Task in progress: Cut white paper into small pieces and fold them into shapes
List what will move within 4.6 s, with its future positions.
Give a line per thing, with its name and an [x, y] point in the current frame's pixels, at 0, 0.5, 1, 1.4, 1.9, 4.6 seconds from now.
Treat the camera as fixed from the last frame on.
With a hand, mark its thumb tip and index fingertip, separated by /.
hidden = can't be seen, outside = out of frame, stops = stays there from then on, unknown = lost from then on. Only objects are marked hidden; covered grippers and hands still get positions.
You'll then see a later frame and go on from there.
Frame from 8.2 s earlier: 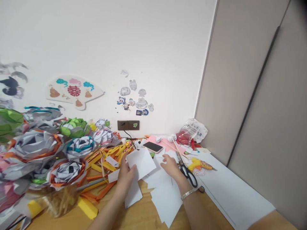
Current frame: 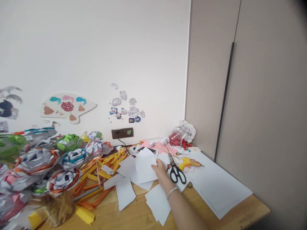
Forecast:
stack of white paper sheets: [146, 165] [142, 162] [144, 160] [144, 164] [140, 169] [144, 168]
right hand: [151, 165]/[152, 161] [149, 163]/[151, 159] [148, 166]/[148, 161] [147, 166]/[145, 161] [143, 166]/[140, 165] [150, 167]/[149, 169]

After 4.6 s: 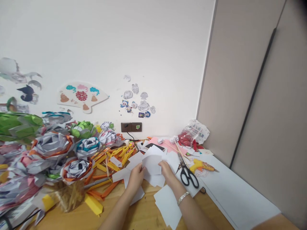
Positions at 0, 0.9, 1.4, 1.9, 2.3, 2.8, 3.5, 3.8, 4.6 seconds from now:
stack of white paper sheets: [153, 164] [146, 161] [147, 164] [145, 161] [146, 159] [145, 164] [148, 165] [148, 163] [150, 169]
left hand: [146, 167]/[146, 171] [145, 168]/[145, 169] [145, 162]/[143, 169] [146, 165]/[144, 171] [145, 162]/[144, 169] [143, 163]/[139, 169] [147, 164]/[146, 169] [151, 168]/[149, 170] [154, 177]/[151, 177]
right hand: [160, 163]/[158, 165] [148, 170]/[144, 173] [157, 162]/[155, 166] [147, 168]/[145, 171] [148, 166]/[146, 164] [149, 164]/[148, 162] [150, 166]/[152, 169] [150, 167]/[151, 169] [153, 163]/[151, 169]

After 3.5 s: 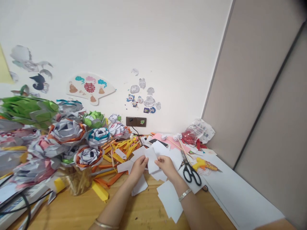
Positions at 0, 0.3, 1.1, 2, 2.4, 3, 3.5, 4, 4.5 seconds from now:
stack of white paper sheets: [152, 160] [152, 157] [154, 163] [161, 167] [158, 166] [155, 160] [155, 159] [156, 163] [155, 163]
left hand: [151, 158]/[150, 163] [155, 162]/[152, 164] [158, 171]/[154, 171] [163, 175]/[160, 177] [158, 161]/[167, 170] [152, 157]/[153, 163] [152, 159]/[150, 166] [151, 164]/[148, 170] [150, 164]/[148, 171]
right hand: [153, 160]/[156, 163] [154, 161]/[155, 163] [157, 158]/[155, 163] [163, 152]/[160, 160] unknown

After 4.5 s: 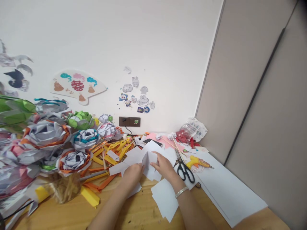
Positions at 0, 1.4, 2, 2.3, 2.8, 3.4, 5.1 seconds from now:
stack of white paper sheets: [149, 164] [150, 160] [148, 158] [141, 152] [142, 139] [144, 133] [154, 138]
black-handled scissors: [183, 167] [183, 167] [183, 167] [180, 165] [185, 152] [155, 161] hidden
right hand: [152, 163]/[151, 156] [154, 155]/[159, 160] [163, 152]/[162, 154] [184, 170]/[180, 166] [193, 163]/[189, 151] [162, 180]/[157, 173] unknown

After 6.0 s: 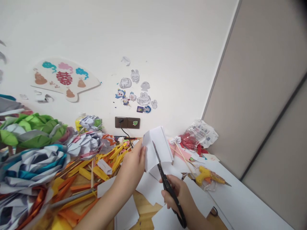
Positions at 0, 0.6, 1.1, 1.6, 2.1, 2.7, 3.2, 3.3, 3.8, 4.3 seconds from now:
stack of white paper sheets: [157, 149] [152, 149] [153, 150] [157, 155] [156, 154] [153, 154] [157, 156] stops
left hand: [145, 147]/[149, 143] [146, 146]/[145, 151] [146, 148]/[144, 157] [150, 151]/[149, 159] [151, 151]/[150, 157] [151, 151]/[150, 157] [152, 153]/[152, 159] [152, 153]/[152, 159] [152, 154]/[151, 161] [152, 157]/[152, 163]
right hand: [162, 193]/[159, 184] [163, 194]/[159, 185] [158, 194]/[158, 187] [160, 191]/[160, 188] [159, 194]/[160, 188] [158, 194]/[160, 188] [159, 189]/[161, 186] [159, 189]/[160, 186] [158, 191]/[160, 188] [159, 187]/[160, 187]

